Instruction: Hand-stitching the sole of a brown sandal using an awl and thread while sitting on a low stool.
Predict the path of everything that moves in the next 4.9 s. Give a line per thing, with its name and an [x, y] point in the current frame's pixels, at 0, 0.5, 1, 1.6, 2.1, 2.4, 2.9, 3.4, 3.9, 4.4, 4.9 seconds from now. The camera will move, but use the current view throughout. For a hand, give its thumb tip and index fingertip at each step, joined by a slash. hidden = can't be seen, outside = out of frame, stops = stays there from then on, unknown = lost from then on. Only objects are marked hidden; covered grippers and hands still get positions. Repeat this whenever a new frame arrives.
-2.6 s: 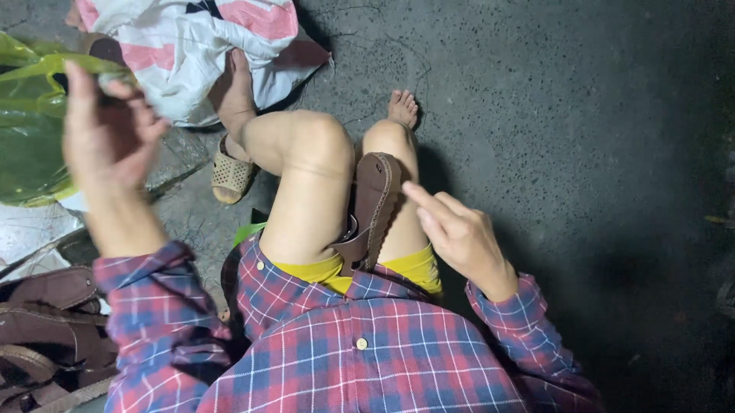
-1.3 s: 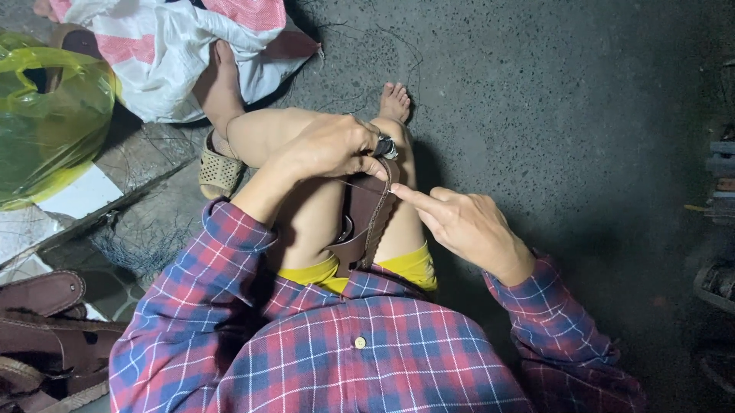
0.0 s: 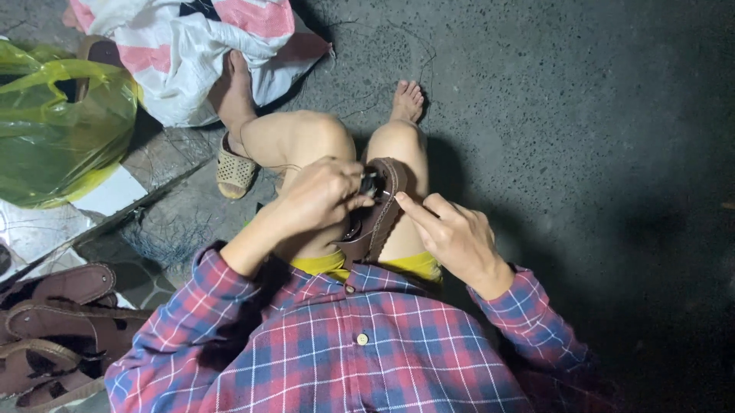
wooden-handled stitching awl: [420, 215] [420, 217] [414, 212] [454, 225] [424, 225] [407, 221] [436, 220] [428, 207] [421, 195] [429, 193] [420, 190]
black and white bobbin with thread: [367, 184] [362, 179] [356, 160] [361, 143] [354, 194] [361, 191] [346, 187] [333, 186] [366, 191] [352, 81] [354, 68]
left hand: [369, 204]/[348, 202] [376, 194]/[373, 195] [371, 199]/[365, 174] [368, 179]/[366, 150] [371, 212]/[363, 214] [377, 207]/[372, 213] [361, 201]/[361, 203] [352, 194]/[350, 189] [365, 207]/[350, 209] [362, 77]/[370, 107] [369, 58]/[374, 91]
right hand: [418, 214]/[401, 205] [414, 212]/[400, 204] [413, 208]/[392, 198] [456, 232]/[434, 207] [394, 220]/[394, 214] [399, 225]/[394, 211] [425, 211]/[413, 206] outside [396, 198]/[403, 188] [400, 198]/[395, 200] [393, 188]/[404, 195]

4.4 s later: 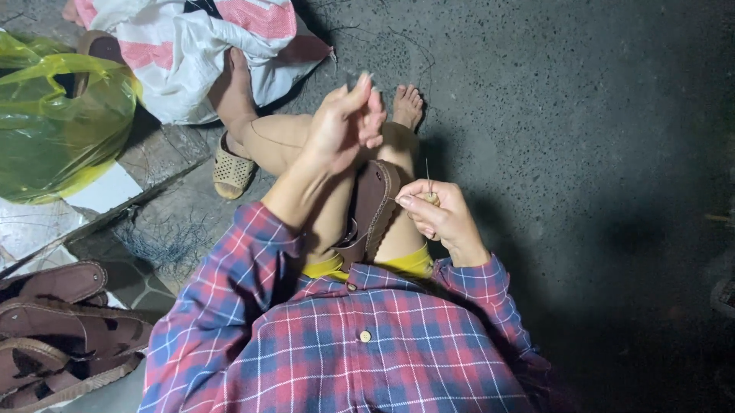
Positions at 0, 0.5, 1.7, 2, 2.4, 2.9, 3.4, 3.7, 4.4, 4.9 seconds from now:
wooden-handled stitching awl: [431, 195] [422, 192] [405, 205] [410, 207] [422, 227] [418, 232] [406, 229] [406, 226] stops
black and white bobbin with thread: [359, 83] [362, 70] [320, 198] [231, 190] [276, 213] [153, 121] [358, 153] [373, 143] [377, 147] [352, 191]
left hand: [369, 79]/[376, 109] [376, 61]/[381, 94] [324, 198]/[305, 211] [251, 194]/[230, 212] [294, 235]/[287, 217] [193, 125]/[180, 122] [356, 183]/[346, 170] [364, 169]/[349, 152] [372, 167]/[355, 156] [344, 205]/[339, 204]
right hand: [401, 199]/[397, 201] [395, 189]/[405, 197] [388, 199]/[394, 176] [391, 209]/[395, 175] [394, 239]/[392, 236] [414, 229]/[399, 205] [403, 227]/[381, 209] [407, 229]/[384, 204] [397, 216]/[382, 202] [402, 214]/[387, 202]

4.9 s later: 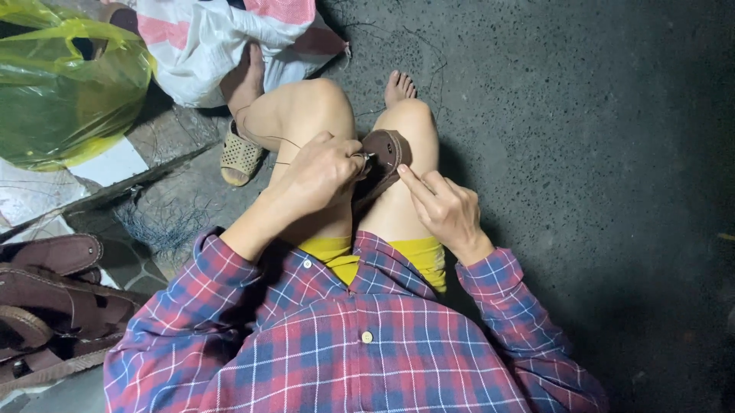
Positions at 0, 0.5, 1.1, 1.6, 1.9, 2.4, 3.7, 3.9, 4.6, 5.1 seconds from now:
black and white bobbin with thread: [363, 162] [369, 156] [392, 129] [385, 125] [384, 125] [388, 126] [388, 120] [378, 160] [367, 155] [365, 129]
left hand: [353, 177]/[348, 175] [349, 173]/[353, 169] [391, 154]/[375, 143] [387, 152]/[368, 143] [386, 152]/[365, 143] [387, 153]/[369, 142] [397, 150]/[381, 137] [369, 180]/[358, 173] [380, 178]/[381, 175] [377, 176]/[374, 145]
right hand: [414, 186]/[400, 172] [419, 185]/[401, 171] [422, 185]/[397, 170] [416, 189]/[393, 168] [416, 190]/[395, 168] [417, 197]/[398, 171] [405, 184]/[392, 170] [409, 186]/[394, 170] [410, 185]/[396, 171] [429, 197]/[407, 180]

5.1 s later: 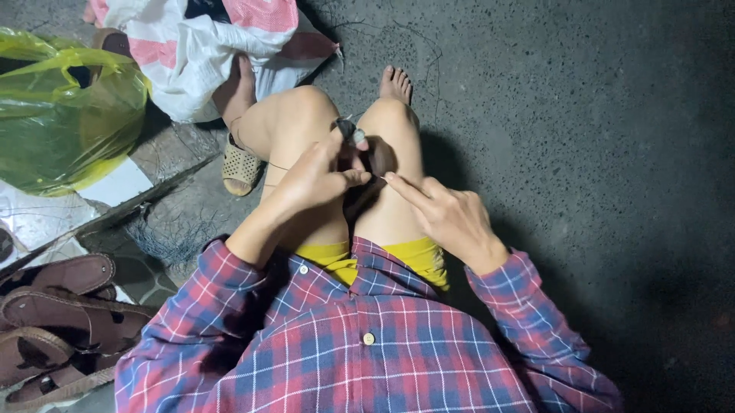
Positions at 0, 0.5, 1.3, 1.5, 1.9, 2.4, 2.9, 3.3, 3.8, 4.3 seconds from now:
wooden-handled stitching awl: [415, 196] [434, 197] [431, 209] [411, 209] [408, 201] [397, 202] [673, 181] [433, 183] [411, 173] [408, 176]
black and white bobbin with thread: [350, 132] [345, 172] [355, 175] [358, 174] [353, 172] [346, 172] [326, 155] [363, 166] [324, 54] [341, 37]
left hand: [366, 178]/[361, 147] [338, 208]/[335, 188] [372, 188]/[370, 195] [381, 181]/[377, 196] [371, 185]/[369, 193] [362, 184]/[361, 189] [346, 165]/[342, 167] [338, 184]/[337, 184] [345, 58]/[348, 63] [364, 49]/[365, 67]
right hand: [419, 196]/[395, 181] [413, 200]/[414, 179] [403, 206]/[411, 187] [390, 198]/[388, 193] [392, 201]/[396, 190] [393, 201]/[382, 191] [709, 151]/[702, 149] [418, 181]/[424, 152] [384, 174]/[388, 177] [381, 181]/[387, 185]

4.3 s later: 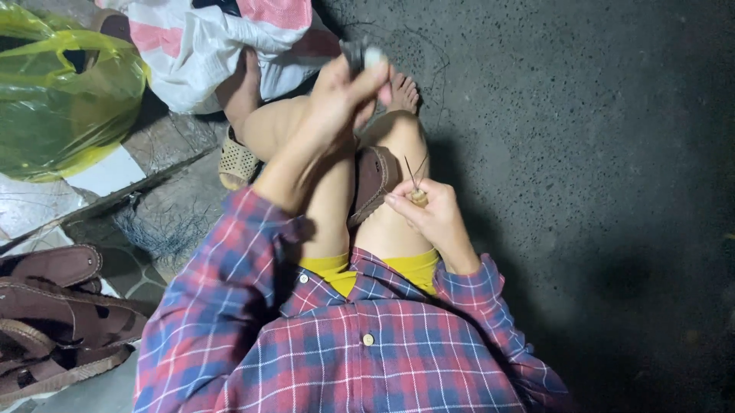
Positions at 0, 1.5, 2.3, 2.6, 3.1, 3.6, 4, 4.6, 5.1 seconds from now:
wooden-handled stitching awl: [417, 195] [420, 203] [419, 200] [421, 198] [419, 199] [427, 208] [454, 221] [416, 218] [403, 214]
black and white bobbin with thread: [364, 56] [386, 136] [389, 138] [365, 174] [369, 164] [376, 139] [336, 119] [365, 181] [358, 175]
left hand: [387, 71]/[385, 87] [385, 164]/[360, 152] [383, 158]/[367, 151] [352, 198]/[348, 190] [370, 187]/[363, 185] [387, 190]/[384, 157] [362, 154]/[346, 142] [381, 203]/[367, 204] [373, 191]/[367, 196]
right hand: [390, 198]/[395, 203] [429, 211]/[397, 183] [411, 196]/[395, 183] [413, 194]/[396, 183] [414, 196]/[395, 184] [429, 208]/[402, 192] [439, 226]/[426, 202] [384, 214]/[389, 210] [401, 216]/[391, 204]

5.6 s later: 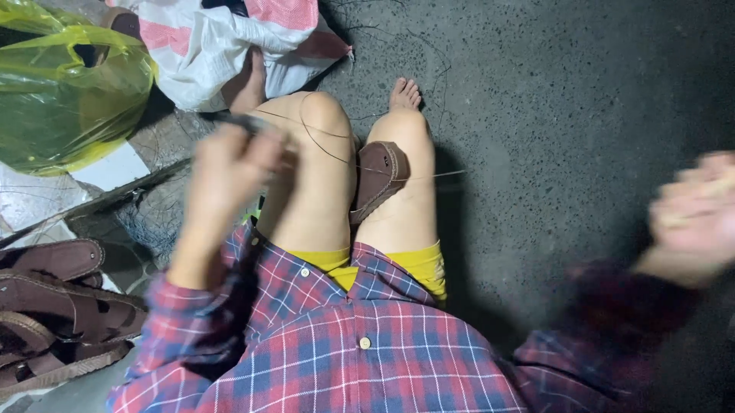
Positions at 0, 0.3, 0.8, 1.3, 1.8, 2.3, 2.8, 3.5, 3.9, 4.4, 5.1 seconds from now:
wooden-handled stitching awl: [689, 212] [674, 227] [425, 186] [423, 188] [427, 197] [480, 222] [426, 190] stops
black and white bobbin with thread: [239, 123] [297, 145] [371, 173] [381, 83] [377, 117] [80, 71] [309, 127] [391, 140] [392, 146] [368, 174] [372, 158]
left hand: [276, 132]/[261, 159] [170, 172]/[153, 180] [359, 194]/[353, 192] [394, 83]/[401, 94] [394, 133]/[402, 147] [44, 71]/[78, 81] [325, 141]/[300, 143] [397, 169]/[364, 162] [388, 163]/[365, 160] [362, 196]/[353, 193] [383, 198]/[380, 169]
right hand: [730, 153]/[722, 146] [640, 161]/[632, 149] [402, 184]/[407, 178] [395, 188]/[396, 183] [398, 199]/[401, 204] [470, 218]/[452, 190] [426, 193]/[398, 175] [436, 193]/[410, 182] [422, 193]/[404, 184] [423, 188]/[409, 183] [425, 193]/[402, 180]

